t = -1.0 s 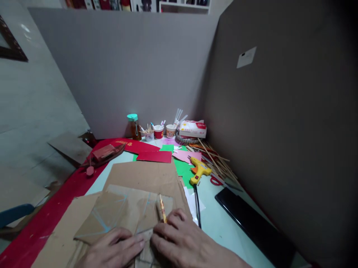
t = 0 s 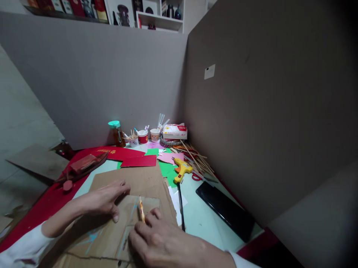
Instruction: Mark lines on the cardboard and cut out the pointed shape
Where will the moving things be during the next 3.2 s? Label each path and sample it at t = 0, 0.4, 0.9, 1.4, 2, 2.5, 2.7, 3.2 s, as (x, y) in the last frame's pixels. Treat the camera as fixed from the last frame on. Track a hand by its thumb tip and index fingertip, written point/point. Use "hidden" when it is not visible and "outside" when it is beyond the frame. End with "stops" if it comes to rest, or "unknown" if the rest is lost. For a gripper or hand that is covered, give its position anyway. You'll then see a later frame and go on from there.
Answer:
cardboard piece with blue lines: (114, 227) (115, 226) (111, 192) (85, 173) (87, 171) (90, 173) (91, 174) (83, 175)
yellow patterned pencil: (143, 216) (138, 214) (175, 177) (167, 154) (156, 119) (153, 126) (154, 126) hidden
clear plastic set square: (128, 244) (122, 240) hidden hidden (155, 177) stops
left hand: (123, 210)/(125, 199) (126, 207)/(127, 199) (108, 175)/(111, 170) (79, 153)/(80, 157) (78, 153)/(83, 153) unknown
right hand: (137, 248)/(137, 238) (135, 241)/(133, 232) (167, 170)/(167, 165) (156, 157)/(156, 151) (148, 121)/(148, 117) (150, 133)/(150, 129) (151, 135)/(150, 130) (154, 132)/(153, 127)

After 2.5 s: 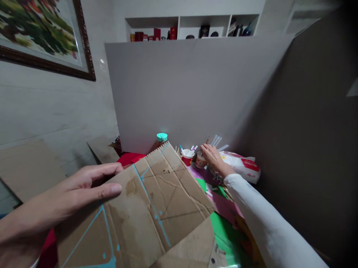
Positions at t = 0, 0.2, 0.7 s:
cardboard piece with blue lines: (132, 216) (133, 219) (125, 227)
right hand: (198, 155)/(199, 150) (199, 158)/(199, 152) (206, 157)/(205, 150)

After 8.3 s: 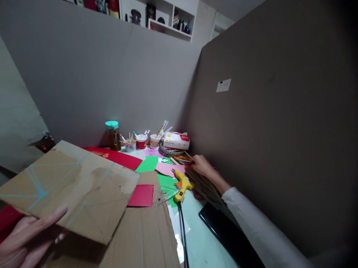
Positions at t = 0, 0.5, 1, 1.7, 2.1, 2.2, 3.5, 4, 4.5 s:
cardboard piece with blue lines: hidden hidden (81, 183) (83, 191) (79, 191) (87, 193) (71, 198) (73, 198) (75, 198)
red-handled scissors: (186, 161) (194, 156) (195, 143) (157, 208) (151, 213) (151, 216) hidden (144, 240) (145, 239)
right hand: (186, 166)/(188, 162) (191, 153)/(189, 152) (195, 145)/(193, 143) (152, 226)/(152, 202) (136, 237)/(148, 208) (133, 241)/(148, 206) unknown

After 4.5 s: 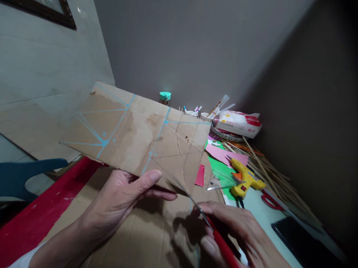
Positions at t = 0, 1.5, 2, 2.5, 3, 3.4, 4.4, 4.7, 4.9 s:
cardboard piece with blue lines: (139, 137) (132, 137) (134, 136) (137, 136) (139, 137) (138, 139) (145, 143) (145, 143) (146, 145)
red-handled scissors: (207, 221) (212, 222) (212, 223) (212, 222) (211, 225) (212, 226) (209, 231) (209, 234) (209, 230)
left hand: (171, 170)/(174, 182) (169, 164)/(165, 184) (168, 170)/(170, 181) unknown
right hand: (199, 233)/(194, 227) (206, 247)/(201, 237) (201, 250)/(199, 234) (205, 239)/(203, 236) (211, 234)/(206, 243) (217, 232)/(207, 240) (203, 246)/(214, 267) (206, 237)/(209, 260) (199, 243)/(212, 262)

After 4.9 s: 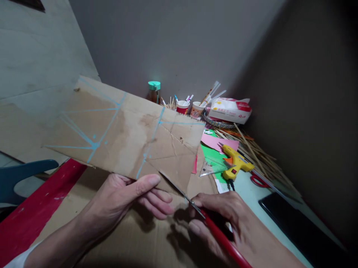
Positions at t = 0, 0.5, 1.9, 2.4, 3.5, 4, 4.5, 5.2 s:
cardboard piece with blue lines: (132, 136) (136, 138) (135, 140) (135, 141) (137, 143) stops
red-handled scissors: (200, 212) (199, 220) (196, 220) (197, 223) (196, 219) stops
left hand: (165, 176)/(169, 200) (168, 183)/(172, 211) (156, 180)/(167, 223) (156, 180)/(169, 224) (156, 178)/(166, 227) (156, 178)/(167, 223) (155, 179)/(165, 224) (157, 184)/(161, 230)
right hand: (191, 224)/(203, 239) (184, 254)/(193, 240) (172, 255)/(197, 243) (178, 228)/(201, 243) (170, 248)/(195, 243) (171, 236)/(190, 239) (169, 251)/(179, 200) (162, 250)/(166, 196)

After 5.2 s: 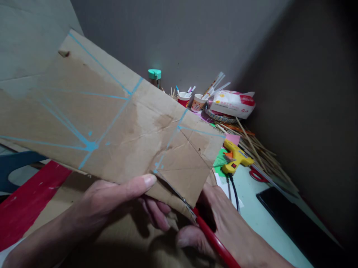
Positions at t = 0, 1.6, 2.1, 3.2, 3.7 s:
red-handled scissors: (196, 214) (194, 215) (192, 210) hidden (190, 208)
left hand: (158, 178)/(162, 224) (156, 179)/(162, 226) (155, 172)/(165, 213) (152, 171)/(157, 225) (150, 170)/(161, 222)
right hand: (164, 245)/(166, 190) (156, 247)/(170, 225) (157, 230)/(162, 197) unknown

